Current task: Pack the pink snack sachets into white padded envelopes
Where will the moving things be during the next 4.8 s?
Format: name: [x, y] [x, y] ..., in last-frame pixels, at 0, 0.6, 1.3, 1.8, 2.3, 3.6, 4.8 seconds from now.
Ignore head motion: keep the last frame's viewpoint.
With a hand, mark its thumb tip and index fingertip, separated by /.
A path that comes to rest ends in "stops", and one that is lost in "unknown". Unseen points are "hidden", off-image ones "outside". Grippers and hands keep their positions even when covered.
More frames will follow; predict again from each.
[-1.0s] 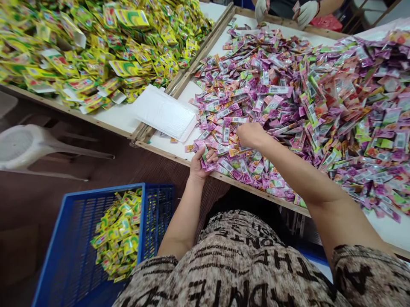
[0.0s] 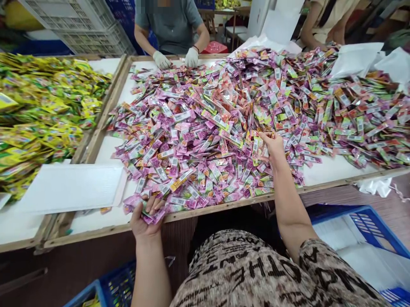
bunch of pink snack sachets: [151, 211] [152, 210] [151, 210] [214, 183] [219, 186] [176, 206] [216, 196]
left hand: [143, 206]/[144, 200] [144, 203]/[144, 198] [148, 205]/[147, 200] [220, 175]/[218, 173] [235, 189]/[227, 181] [172, 198]/[170, 193] [220, 196]/[219, 191]
right hand: [259, 132]/[264, 137] [234, 102]/[238, 101] [233, 98]/[239, 98] [229, 178]/[229, 177] [218, 172]/[216, 170] [221, 141]/[228, 138] unknown

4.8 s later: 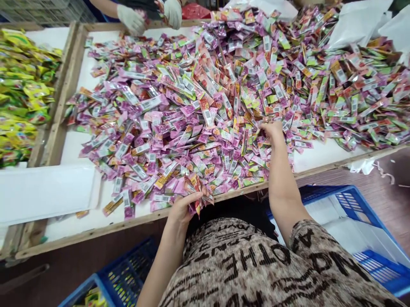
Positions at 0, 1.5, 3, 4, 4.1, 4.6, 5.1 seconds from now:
bunch of pink snack sachets: [197, 194] [205, 192] [192, 190] [149, 209] [150, 210] [149, 211] [140, 212]
left hand: [202, 194]/[200, 188] [215, 201]/[213, 191] unknown

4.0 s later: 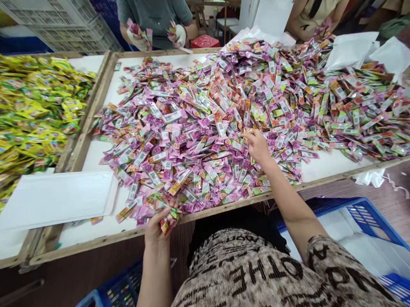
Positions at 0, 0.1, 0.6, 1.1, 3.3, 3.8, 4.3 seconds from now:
bunch of pink snack sachets: [166, 213] [166, 215] [164, 216] [157, 216] [164, 214] [162, 216] hidden
left hand: [174, 209]/[171, 204] [169, 211]/[167, 205] [162, 209]/[160, 208] [154, 217]/[155, 208] [162, 210]/[168, 196] [161, 214]/[159, 200] unknown
right hand: [246, 142]/[239, 138] [248, 140]/[238, 134] [273, 129]/[272, 125] [230, 160]/[222, 156] [300, 116]/[306, 116] [257, 135]/[264, 132] [240, 157]/[242, 153]

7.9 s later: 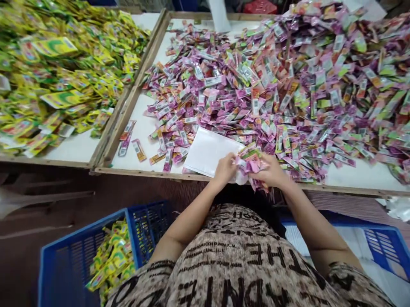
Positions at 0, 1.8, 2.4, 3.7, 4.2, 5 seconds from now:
bunch of pink snack sachets: [252, 165] [261, 175] hidden [273, 210] [254, 208] hidden
white padded envelope: [215, 155] [261, 128] [246, 146] [281, 162] [255, 170] [243, 160]
left hand: [241, 163]/[240, 161] [259, 173]/[262, 160] [260, 179]/[252, 163] [277, 220]/[264, 175] [248, 184]/[259, 182] [247, 186]/[248, 176]
right hand: [249, 174]/[249, 163] [264, 163]/[264, 169] unknown

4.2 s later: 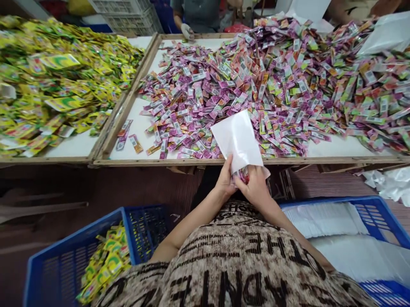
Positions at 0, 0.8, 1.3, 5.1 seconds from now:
white padded envelope: [239, 143] [230, 139] [233, 137] [234, 149]
left hand: [234, 153]/[244, 154] [234, 158]/[235, 152] [237, 167]/[233, 154] [239, 174]/[237, 171]
right hand: [237, 175]/[242, 164] [230, 167]/[233, 148] [231, 170]/[231, 158] [233, 173]/[230, 162]

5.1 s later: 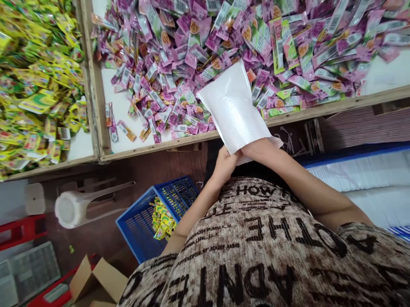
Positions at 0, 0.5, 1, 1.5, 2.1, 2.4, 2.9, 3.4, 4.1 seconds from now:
white padded envelope: [236, 111] [236, 109] [241, 106] [245, 104] [246, 99] [245, 104] [245, 104] [243, 109] [232, 103]
white adhesive backing strip: hidden hidden hidden [269, 140] [280, 130] [279, 134] [279, 135] [380, 142] hidden
left hand: [248, 147]/[245, 142] [257, 150]/[253, 145] [247, 153]/[250, 147] [263, 102]/[265, 87] [253, 137]/[257, 121] [249, 141]/[255, 129] [249, 144]/[255, 127] [241, 145]/[247, 134] [214, 128]/[214, 135]

